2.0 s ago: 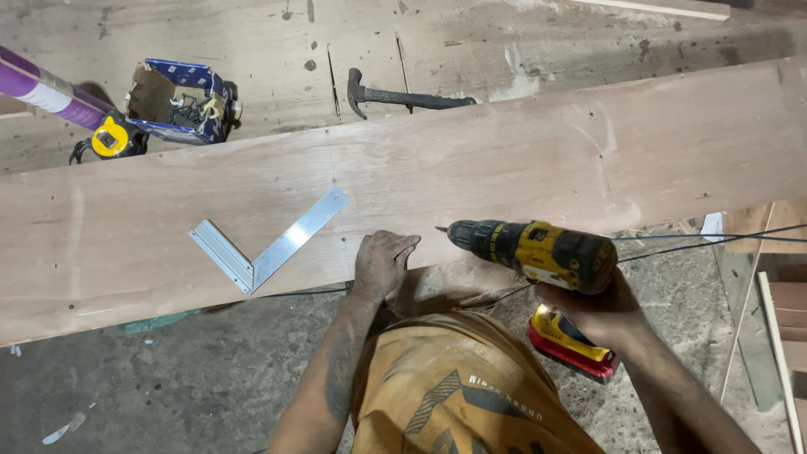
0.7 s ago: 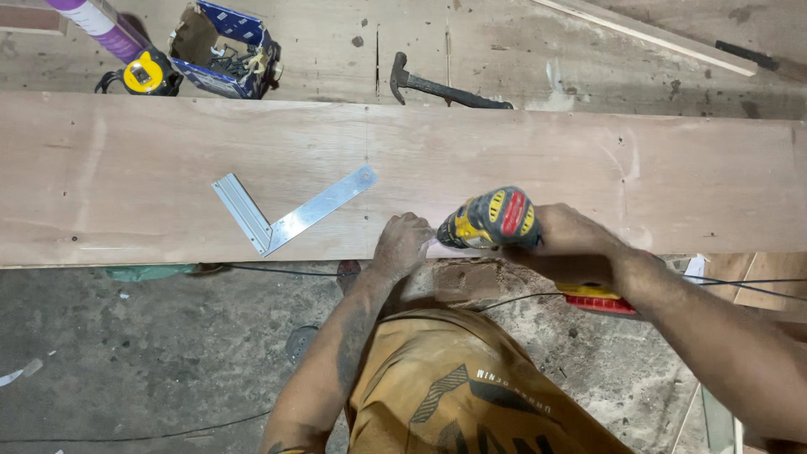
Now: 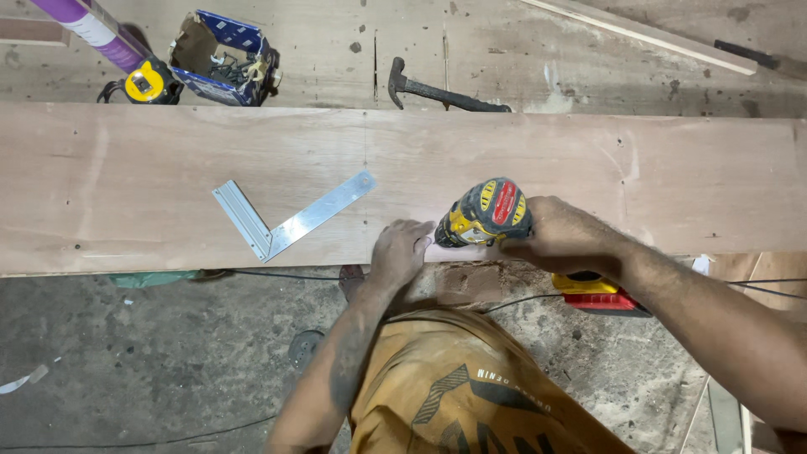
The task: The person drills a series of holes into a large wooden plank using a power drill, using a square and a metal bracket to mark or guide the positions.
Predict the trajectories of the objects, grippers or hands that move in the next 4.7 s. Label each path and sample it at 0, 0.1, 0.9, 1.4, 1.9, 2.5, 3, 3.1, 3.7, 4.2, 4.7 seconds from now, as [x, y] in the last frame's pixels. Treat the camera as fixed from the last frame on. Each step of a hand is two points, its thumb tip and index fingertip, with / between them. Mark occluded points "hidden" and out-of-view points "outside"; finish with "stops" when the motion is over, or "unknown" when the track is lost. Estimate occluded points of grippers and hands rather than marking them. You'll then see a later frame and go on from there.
yellow and black cordless drill: [487, 216] [487, 217] [495, 226] [495, 222] [493, 218] [485, 219] [482, 217] [484, 219] [484, 229] [484, 230] [477, 229]
small black screw: hidden hidden hidden hidden hidden [425, 242] [419, 239] [419, 238] [414, 238] [409, 239] [405, 242]
left hand: [426, 240]/[434, 231] [428, 259]/[429, 252] [439, 245]/[434, 241] [437, 245]/[433, 242] [439, 244]/[436, 242] [411, 247]/[414, 250] [424, 250]/[426, 250] [424, 249]/[424, 251] [428, 247]/[430, 257] stops
right hand: [487, 249]/[497, 244] [493, 249]/[502, 242] [498, 257]/[504, 252] [500, 253]/[509, 246] [500, 253]/[512, 244] [491, 249]/[500, 237] [485, 251]/[494, 235] [488, 251]/[495, 234] [491, 264]/[506, 249] [495, 270]/[502, 255] [486, 263]/[486, 246]

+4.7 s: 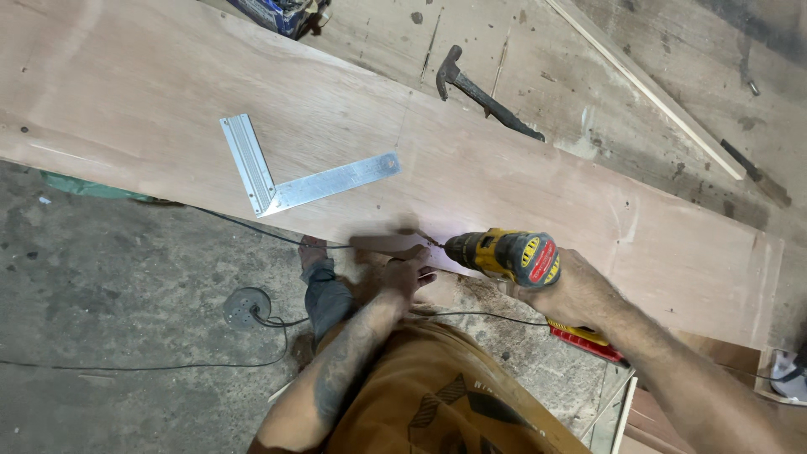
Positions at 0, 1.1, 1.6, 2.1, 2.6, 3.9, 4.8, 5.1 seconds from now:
yellow and black cordless drill: [511, 255] [515, 251] [529, 239] [538, 238] [526, 239] [505, 249] [500, 257] [496, 267]
left hand: [430, 248]/[426, 255] [431, 246]/[435, 247] [432, 234]/[430, 235] [435, 235]/[431, 237] [433, 238]/[429, 240] [420, 254]/[424, 253] [432, 253]/[427, 257] [431, 255]/[429, 262]
right hand: [512, 292]/[512, 274] [500, 278]/[520, 271] [523, 282]/[529, 277] [539, 275]/[538, 272] [526, 279]/[527, 269] [496, 274]/[512, 265] [512, 298]/[513, 279] [523, 306]/[519, 288]

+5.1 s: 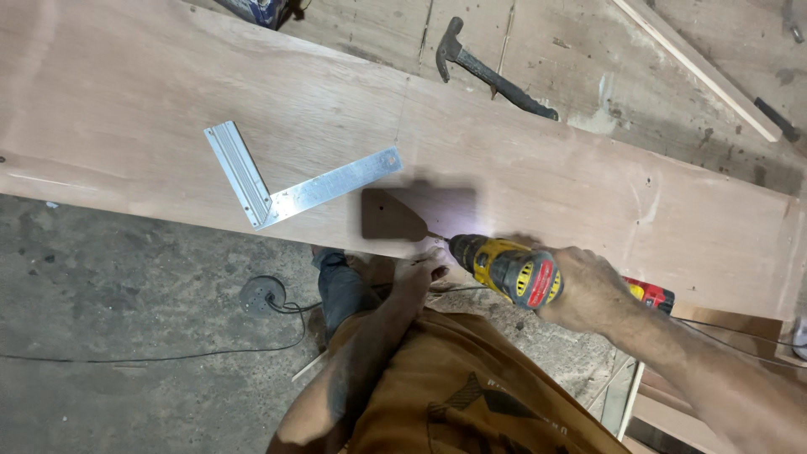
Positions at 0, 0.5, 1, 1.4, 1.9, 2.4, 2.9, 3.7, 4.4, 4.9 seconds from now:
yellow and black cordless drill: [512, 269] [526, 261] [572, 309] [542, 280] [534, 269] [506, 259] [540, 258] [527, 263] [460, 268] [558, 287]
left hand: [442, 249]/[440, 255] [437, 247]/[442, 257] [449, 262]/[446, 235] [441, 276]/[441, 253] [437, 258]/[437, 242] [441, 247]/[445, 234] [447, 241]/[450, 234] [468, 220]/[468, 199] [456, 304]/[459, 221] [568, 314]/[562, 268]
right hand: [541, 311]/[537, 291] [517, 283]/[521, 264] [551, 341]/[552, 323] [504, 312]/[529, 295] [517, 297]/[532, 282] [502, 297]/[521, 277] [520, 293]/[539, 280] [513, 302]/[527, 282] [490, 284]/[499, 278] [529, 320]/[526, 301]

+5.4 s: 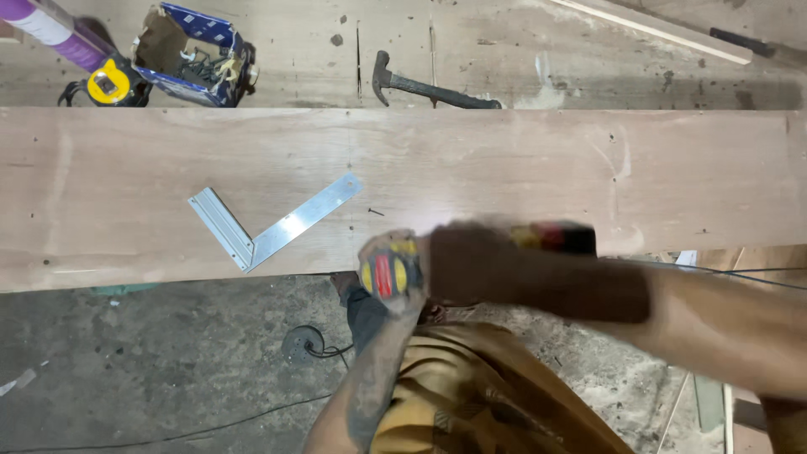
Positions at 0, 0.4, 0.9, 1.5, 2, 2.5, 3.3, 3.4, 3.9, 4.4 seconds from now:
yellow and black cordless drill: [397, 269] [491, 199] [432, 304] [514, 271] [419, 218] [482, 304] [515, 336] [512, 334] [497, 321] [498, 279]
small black screw: [376, 212] [376, 212] [376, 212] [376, 212] [376, 212] [376, 212] hidden hidden hidden [413, 245]
left hand: [403, 280]/[395, 242] [488, 198]/[475, 188] [427, 276]/[415, 249] [501, 260]/[503, 248] [413, 230]/[411, 198] [466, 297]/[477, 274] [408, 249]/[411, 240] [406, 251]/[413, 231] [412, 252]/[418, 227] [418, 249]/[416, 223]
right hand: [416, 294]/[438, 285] [479, 239]/[491, 247] [477, 306]/[452, 282] [482, 299]/[486, 289] [471, 244]/[477, 237] [461, 326]/[475, 301] [492, 372]/[499, 338] [492, 369]/[499, 338] [486, 355]/[493, 334] [491, 320]/[492, 305]

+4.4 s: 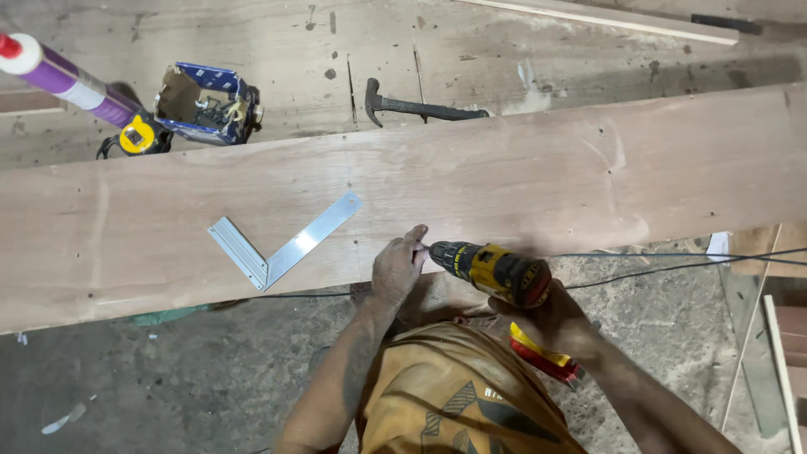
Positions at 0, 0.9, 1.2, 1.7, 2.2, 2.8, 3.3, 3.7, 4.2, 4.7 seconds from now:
yellow and black cordless drill: [501, 272] [459, 237] [452, 238] [453, 245] [454, 289] [568, 284] [507, 290] [474, 263] [472, 250] [467, 247]
small black screw: [421, 248] hidden hidden [391, 259] hidden hidden hidden hidden hidden hidden
left hand: [426, 251]/[423, 227] [427, 254]/[427, 226] [421, 262]/[417, 240] [412, 264]/[420, 270] [437, 274]/[424, 269] [501, 301]/[485, 258] [440, 280]/[422, 247] [431, 294]/[426, 264] [420, 281]/[413, 267] [414, 277]/[410, 268]
right hand: [496, 312]/[497, 299] [461, 275]/[486, 260] [455, 266]/[464, 247] [473, 276]/[480, 265] [489, 304]/[475, 277] [540, 319]/[554, 335] [490, 335]/[518, 313] [455, 298]/[474, 285] [470, 282]/[482, 275] [471, 280]/[474, 265]

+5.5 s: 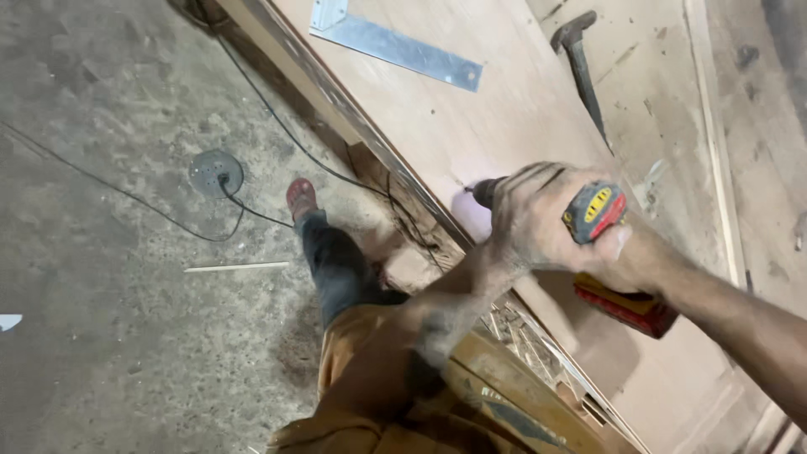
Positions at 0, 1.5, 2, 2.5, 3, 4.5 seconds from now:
yellow and black cordless drill: [570, 212] [636, 260] [633, 203] [640, 144] [660, 146] [660, 146]
metal try square: [368, 38] [368, 38] [368, 38] [368, 38] [414, 45] [596, 163]
left hand: [625, 233]/[607, 182] [462, 211]/[472, 175] [462, 210]/[467, 163] [447, 196]/[465, 157] [502, 81]/[491, 56] [557, 324]/[553, 281]
right hand: [553, 241]/[559, 227] [615, 301]/[631, 288] [640, 216]/[651, 200] [649, 163]/[669, 139] [582, 283]/[605, 277] outside

